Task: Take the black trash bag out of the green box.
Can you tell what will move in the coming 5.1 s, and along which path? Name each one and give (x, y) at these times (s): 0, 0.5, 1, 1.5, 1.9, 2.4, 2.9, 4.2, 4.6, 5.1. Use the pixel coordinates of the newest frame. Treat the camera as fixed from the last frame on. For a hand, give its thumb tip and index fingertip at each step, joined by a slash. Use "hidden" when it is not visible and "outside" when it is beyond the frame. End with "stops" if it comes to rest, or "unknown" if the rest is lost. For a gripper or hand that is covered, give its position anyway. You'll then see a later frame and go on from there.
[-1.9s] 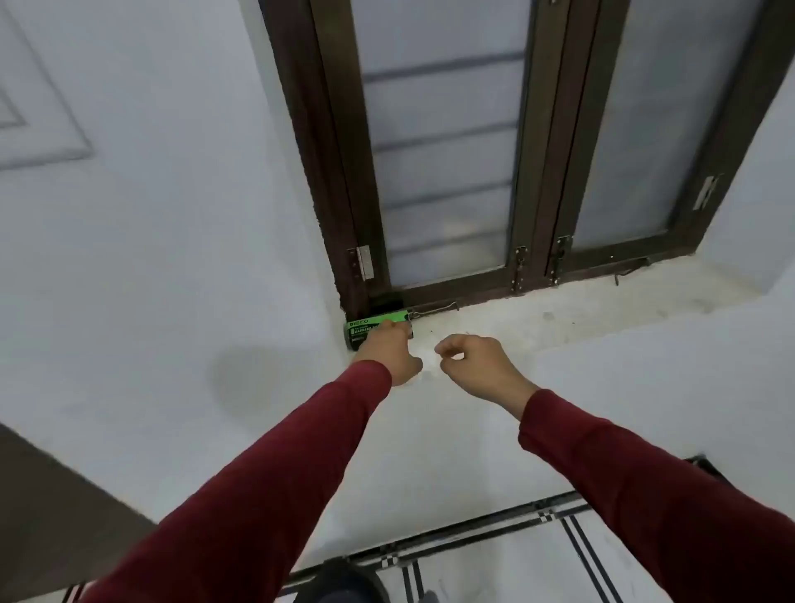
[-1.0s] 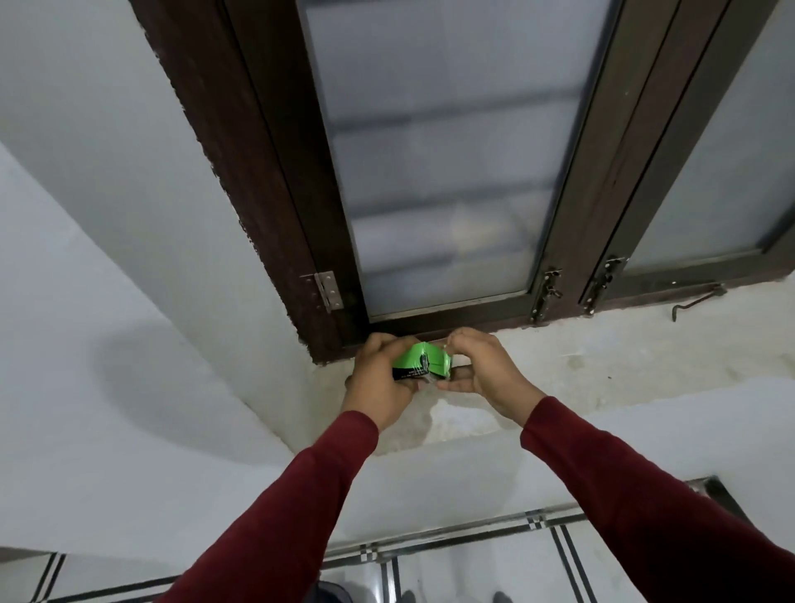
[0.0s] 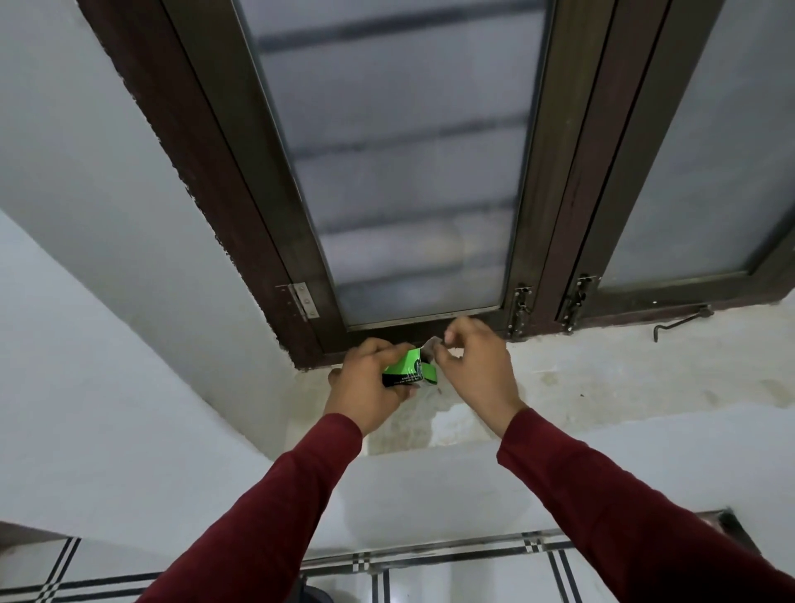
green garbage bag box: (397, 368) (388, 355) (397, 343) (358, 351) (324, 376) stops
roll of black trash bags: hidden hidden hidden (447, 350) (426, 357) (400, 382) (398, 376) (395, 379) (389, 380) (405, 386)
black trash bag: hidden hidden hidden hidden hidden (454, 368) (439, 395) (454, 382) stops
left hand: (414, 390)/(410, 343) (417, 378)/(409, 329) (402, 349)/(426, 318) (379, 372)/(371, 334) (416, 341)/(418, 353) (422, 372)/(434, 366) (417, 377)/(426, 366) (411, 385)/(425, 372) (409, 378)/(417, 365) (408, 378)/(423, 371)
right hand: (437, 349)/(449, 351) (431, 343)/(424, 348) (437, 365)/(423, 344) (460, 355)/(462, 356) (442, 366)/(436, 360) (493, 385)/(483, 363) (432, 368)/(450, 400) (468, 376)/(469, 376) (467, 365)/(472, 376) (465, 377)/(469, 373)

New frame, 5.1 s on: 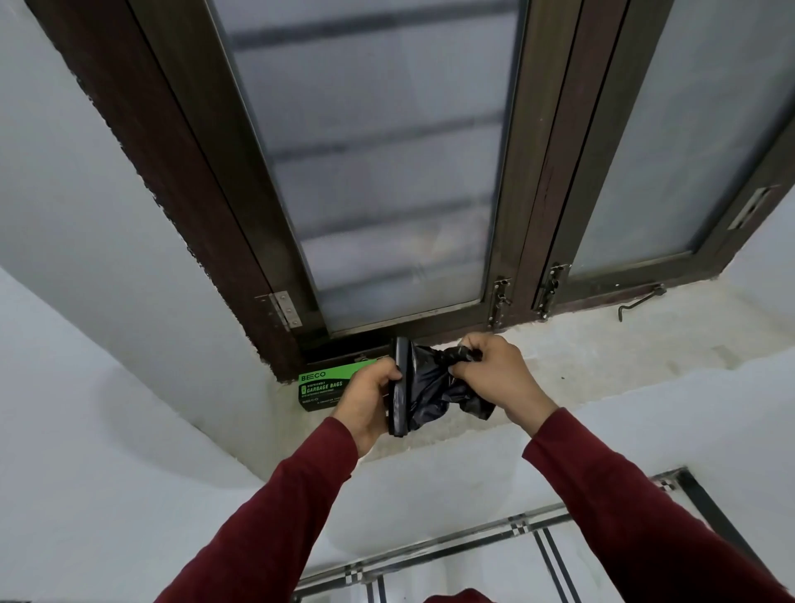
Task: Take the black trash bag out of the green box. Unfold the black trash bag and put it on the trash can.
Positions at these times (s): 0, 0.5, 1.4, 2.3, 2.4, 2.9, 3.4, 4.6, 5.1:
roll of black trash bags: (400, 387) (394, 390) (395, 396) (383, 373) (376, 374) (379, 380) (399, 381) (431, 367) (422, 355)
black trash bag: (447, 383) (445, 386) (447, 385) (455, 395) (466, 417) (480, 366) (533, 353) stops
left hand: (404, 378)/(416, 370) (407, 385)/(412, 377) (421, 387)/(421, 372) (406, 357)/(406, 347) (397, 357)/(398, 347) (400, 359)/(398, 351) (398, 366)/(399, 358) (408, 356)/(415, 348) (408, 356)/(406, 345)
right hand: (458, 372)/(462, 366) (426, 367)/(456, 364) (442, 378)/(428, 370) (424, 373)/(426, 385) (417, 387)/(422, 406) (456, 337)/(462, 353) (489, 350)/(465, 342) (460, 391)/(449, 359) (459, 363)/(451, 348)

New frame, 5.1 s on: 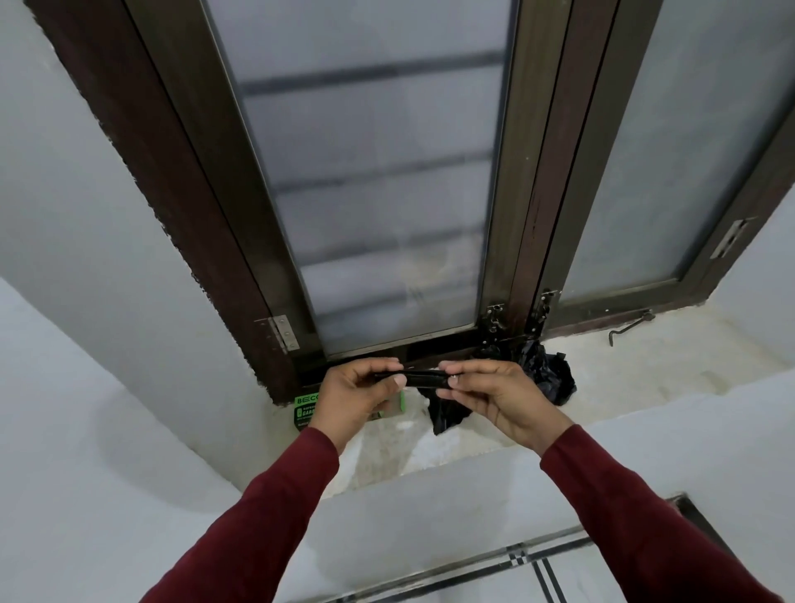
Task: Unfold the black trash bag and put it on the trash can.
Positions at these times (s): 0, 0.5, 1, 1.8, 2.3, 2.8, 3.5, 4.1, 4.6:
green garbage bag box: (311, 409) (311, 409) (349, 406) (372, 398) (372, 403) (372, 406) (367, 405) (361, 405) (367, 408)
roll of black trash bags: (416, 378) (413, 374) (422, 382) (410, 345) (400, 346) (394, 341) hidden hidden hidden
left hand: (402, 380)/(401, 368) (396, 367)/(400, 362) (371, 398)/(379, 395) (385, 375)/(375, 356) (359, 369)/(369, 364) (378, 394)/(375, 380) (374, 398)/(367, 392) (364, 392)/(364, 388) (378, 403)/(352, 370)
right hand: (452, 387)/(445, 372) (415, 390)/(410, 358) (427, 387)/(426, 369) (431, 339)/(411, 333) (418, 322)/(401, 328) (415, 323)/(389, 327) (391, 342)/(377, 333) (373, 364)/(373, 363) (354, 376)/(352, 366)

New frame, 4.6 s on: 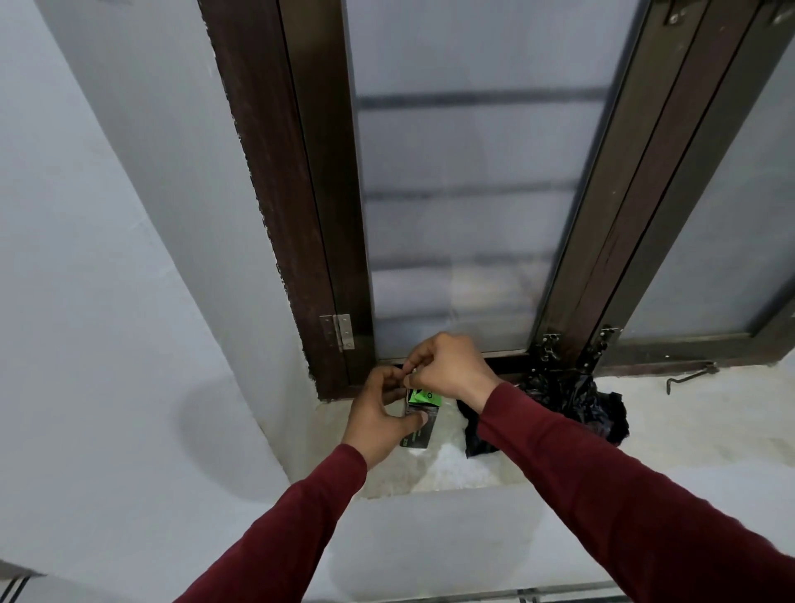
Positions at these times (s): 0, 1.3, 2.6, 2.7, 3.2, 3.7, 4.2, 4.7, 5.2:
green garbage bag box: (421, 416) (387, 408) (347, 418) stops
black trash bag: (562, 403) (562, 403) (559, 411) (534, 406) (473, 406) (377, 574) outside hidden hidden
left hand: (426, 414)/(405, 377) (377, 425)/(389, 385) (481, 440)/(476, 371) (490, 409)/(485, 368) (451, 373)/(424, 371) (376, 509)/(378, 487) outside outside outside
right hand: (407, 383)/(406, 374) (409, 409)/(406, 393) (494, 406)/(484, 406) (495, 388)/(486, 394) (448, 405)/(434, 388) (390, 469)/(378, 456) outside outside outside

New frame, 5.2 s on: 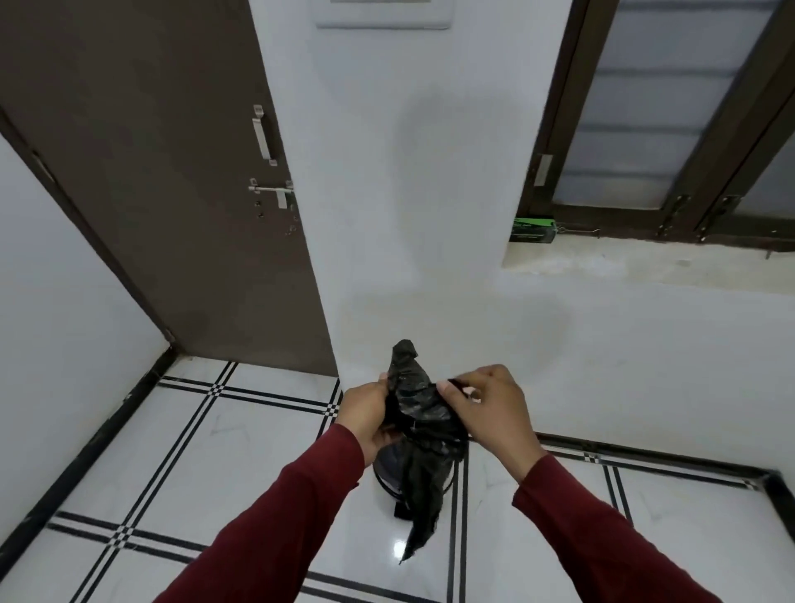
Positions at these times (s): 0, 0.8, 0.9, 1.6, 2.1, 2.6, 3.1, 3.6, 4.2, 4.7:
black trash bag: (422, 429) (325, 405) (329, 410) (378, 402) (379, 407) (389, 401) (378, 411) (383, 412) (388, 407) (372, 448)
left hand: (393, 378)/(407, 388) (325, 374)/(333, 364) (321, 378)/(336, 383) (345, 408)/(374, 381) (332, 404)/(365, 352) (370, 436)/(354, 354) (366, 392)/(336, 379) (334, 397)/(345, 382) (327, 400)/(342, 357) (323, 433)/(343, 385)
right hand: (439, 384)/(447, 385) (392, 406)/(377, 386) (393, 397)/(380, 386) (391, 382)/(404, 373) (412, 429)/(407, 395) (422, 403)/(434, 390) (429, 425)/(433, 395) (424, 403)/(417, 397) (430, 417)/(457, 386) (440, 450)/(437, 440)

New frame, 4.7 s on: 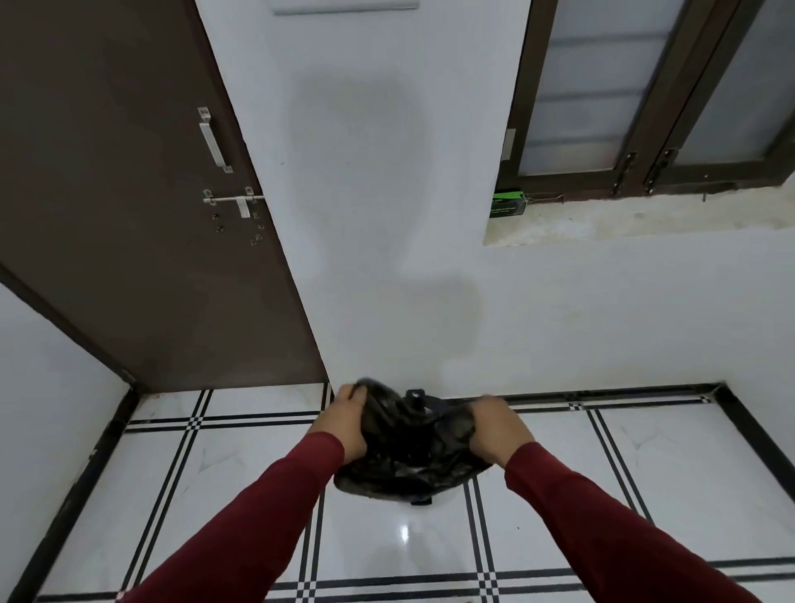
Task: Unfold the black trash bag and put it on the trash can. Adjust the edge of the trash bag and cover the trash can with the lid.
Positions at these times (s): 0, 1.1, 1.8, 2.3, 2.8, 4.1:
black trash bag: (412, 445) (407, 417) (394, 417) (378, 427) (378, 410) (416, 417)
left hand: (357, 442)/(363, 390) (352, 406)/(347, 355) (330, 427)/(329, 372) (318, 440)/(321, 379) (327, 423)/(337, 367) (379, 431)/(384, 397)
right hand: (479, 431)/(471, 423) (480, 411)/(469, 392) (467, 416)/(467, 387) (458, 415)/(456, 417) (450, 404)/(428, 399) (450, 417)/(451, 388)

